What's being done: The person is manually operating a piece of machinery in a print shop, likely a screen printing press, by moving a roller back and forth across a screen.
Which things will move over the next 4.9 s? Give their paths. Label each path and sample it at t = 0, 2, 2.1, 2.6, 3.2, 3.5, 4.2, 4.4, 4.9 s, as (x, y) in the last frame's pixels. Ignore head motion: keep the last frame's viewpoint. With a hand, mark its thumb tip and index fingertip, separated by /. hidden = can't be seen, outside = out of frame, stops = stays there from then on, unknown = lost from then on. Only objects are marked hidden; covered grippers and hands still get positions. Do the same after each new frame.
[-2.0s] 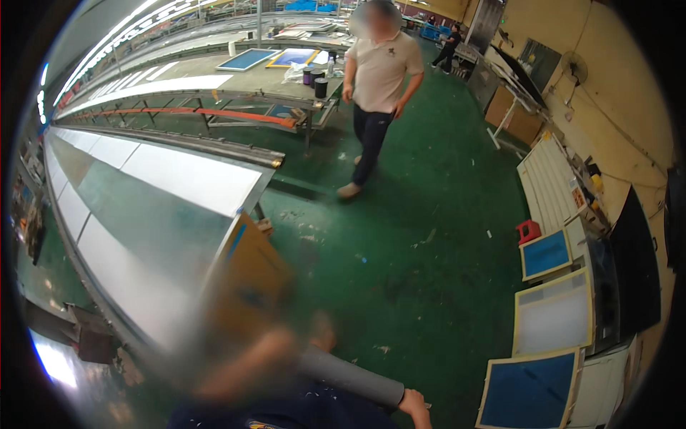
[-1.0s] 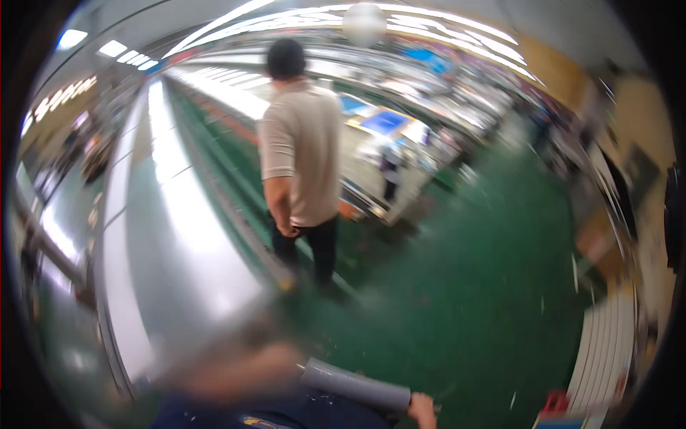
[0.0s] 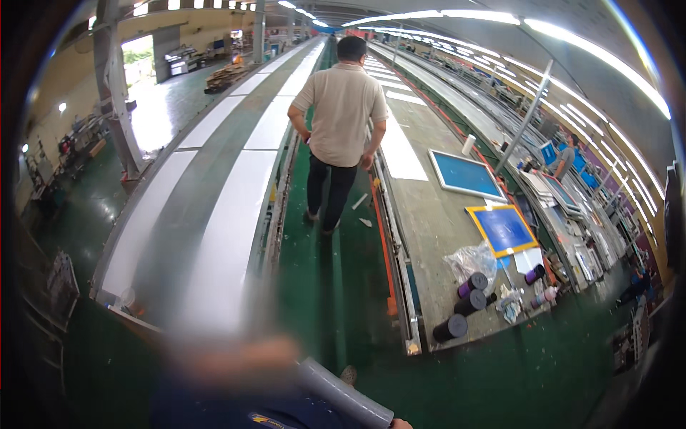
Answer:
gray roller with metal axle handles: (344, 395) (241, 306) (228, 303) (218, 300) (205, 299) (203, 300) (235, 304) (259, 307) (269, 309)
left hand: (290, 367)/(286, 361) (218, 362)/(214, 362) (206, 363)/(203, 364) (201, 369)/(197, 370) (189, 372)/(189, 374) (195, 382)/(193, 383) (233, 390)/(231, 391) (261, 398)/(259, 395) (255, 395)/(256, 391)
right hand: (386, 427)/(391, 425) (242, 259)/(249, 259) (227, 256)/(233, 257) (214, 253)/(222, 256) (199, 252)/(208, 255) (195, 250)/(204, 253) (225, 256)/(235, 257) (244, 258)/(252, 258) (265, 260)/(273, 263)

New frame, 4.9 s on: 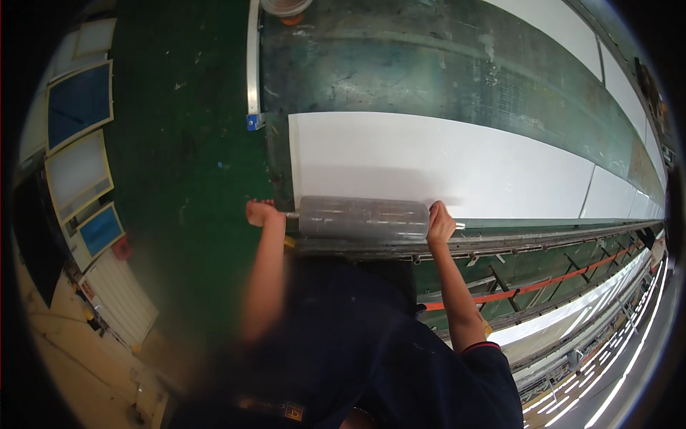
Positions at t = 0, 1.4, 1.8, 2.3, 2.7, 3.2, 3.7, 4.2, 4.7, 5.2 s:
gray roller with metal axle handles: (364, 219) (357, 212) (402, 218) (434, 208) (446, 124) (437, 184) (428, 209) (473, 227) (495, 139) (488, 196)
left hand: (249, 201)/(255, 201) (251, 200)/(252, 195) (295, 203)/(298, 199) (315, 192)/(313, 191) (337, 85)/(337, 82) (350, 159)/(352, 157) (365, 195)/(355, 203) (416, 213)/(403, 225) (426, 84)/(414, 92) (423, 167)/(417, 177)
right hand: (438, 206)/(434, 213) (426, 204)/(426, 211) (465, 206)/(463, 213) (501, 190)/(496, 197) (520, 103)/(514, 114) (502, 165)/(498, 174) (486, 199)/(484, 208) (517, 213)/(515, 224) (550, 119)/(543, 128) (536, 182)/(531, 188)

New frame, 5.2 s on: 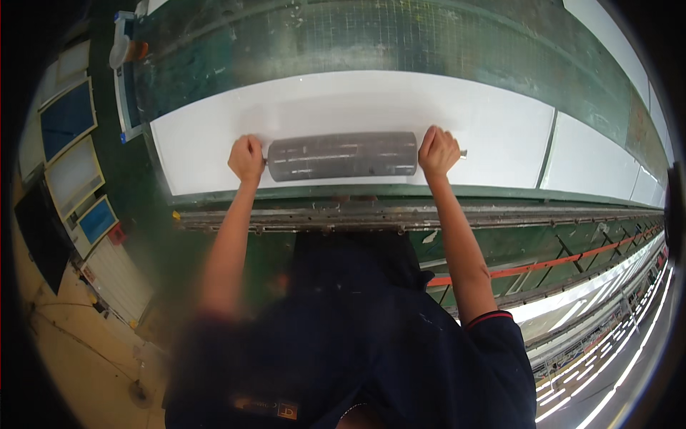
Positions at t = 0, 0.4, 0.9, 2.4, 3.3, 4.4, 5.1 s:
gray roller with metal axle handles: (343, 156) (345, 193) (407, 186) (412, 194) (462, 87) (458, 194) (498, 115)
left hand: (254, 136)/(256, 146) (273, 179)/(273, 193) (335, 164)/(330, 176) (341, 175)/(334, 191) (382, 33)/(370, 37) (393, 177)/(384, 191) (420, 63)/(408, 69)
right hand: (432, 130)/(430, 140) (420, 175)/(421, 188) (479, 171)/(477, 184) (478, 183)/(478, 194) (534, 76)/(530, 85) (514, 187)/(511, 196) (554, 106)/(553, 113)

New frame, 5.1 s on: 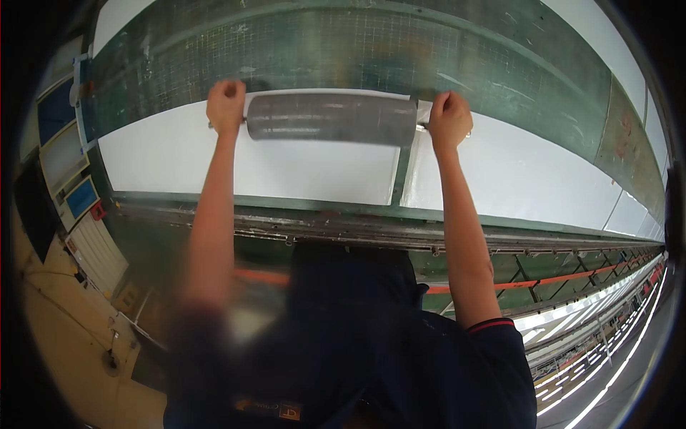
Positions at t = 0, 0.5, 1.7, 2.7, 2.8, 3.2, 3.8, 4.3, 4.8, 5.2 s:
gray roller with metal axle handles: (331, 118) (331, 115) (408, 197) (463, 96) (461, 112) (446, 202) (452, 188) (463, 111) (454, 170) (438, 204)
left hand: (240, 81)/(234, 89) (238, 80)/(235, 90) (329, 169)/(324, 183) (381, 54)/(367, 67) (375, 71)/(365, 85) (373, 183)/(368, 191) (377, 155)/(374, 159) (369, 41)/(355, 51) (369, 126)/(357, 136) (363, 182)/(351, 189)
right hand: (442, 95)/(441, 106) (437, 90)/(438, 102) (479, 199)/(476, 207) (538, 107)/(533, 112) (535, 122)/(530, 126) (507, 201)/(506, 207) (520, 179)/(518, 181) (544, 100)/(541, 109) (526, 163)/(523, 167) (503, 202)/(500, 208)

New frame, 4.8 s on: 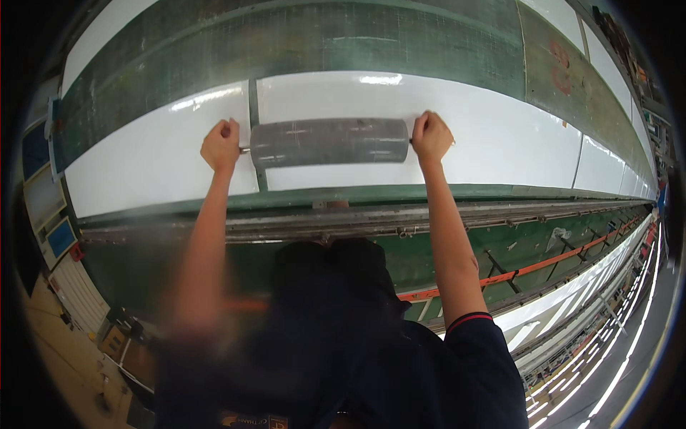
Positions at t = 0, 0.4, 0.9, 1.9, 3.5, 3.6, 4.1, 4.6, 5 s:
gray roller with metal axle handles: (329, 143) (333, 190) (389, 184) (393, 102) (444, 102) (442, 79) (448, 154) (450, 203) (481, 179)
left hand: (234, 120)/(229, 133) (248, 179)/(244, 190) (303, 169)/(293, 185) (292, 67)/(278, 87) (346, 57)/(337, 63) (344, 34)/(334, 41) (365, 137)/(359, 148) (379, 193)/(372, 210) (419, 160)/(410, 176)
right hand: (425, 116)/(425, 124) (416, 173)/(418, 183) (462, 169)/(460, 182) (473, 86)/(474, 93) (507, 97)/(508, 107) (505, 65)/(507, 76) (506, 137)/(508, 140) (504, 190)/(504, 199) (525, 174)/(523, 184)

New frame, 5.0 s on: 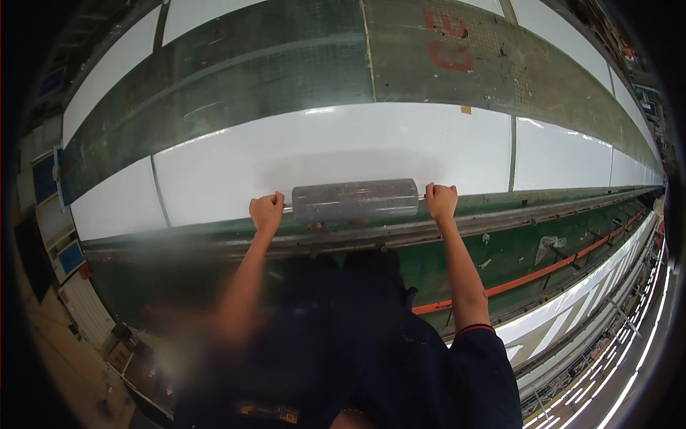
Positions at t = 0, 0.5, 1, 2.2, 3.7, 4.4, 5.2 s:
gray roller with metal axle handles: (355, 201) (341, 114) (347, 164) (407, 162) (422, 205) (458, 116) (458, 197)
left hand: (276, 193)/(273, 209) (251, 96)/(246, 106) (268, 156)/(267, 163) (322, 140)/(317, 147) (353, 198)/(345, 215) (383, 80)/(373, 83) (396, 189)/(390, 195)
right hand: (429, 184)/(431, 196) (427, 82)/(431, 85) (428, 140)/(431, 143) (477, 143)/(479, 148) (479, 191)/(480, 201) (509, 99)/(511, 106) (508, 185)/(507, 187)

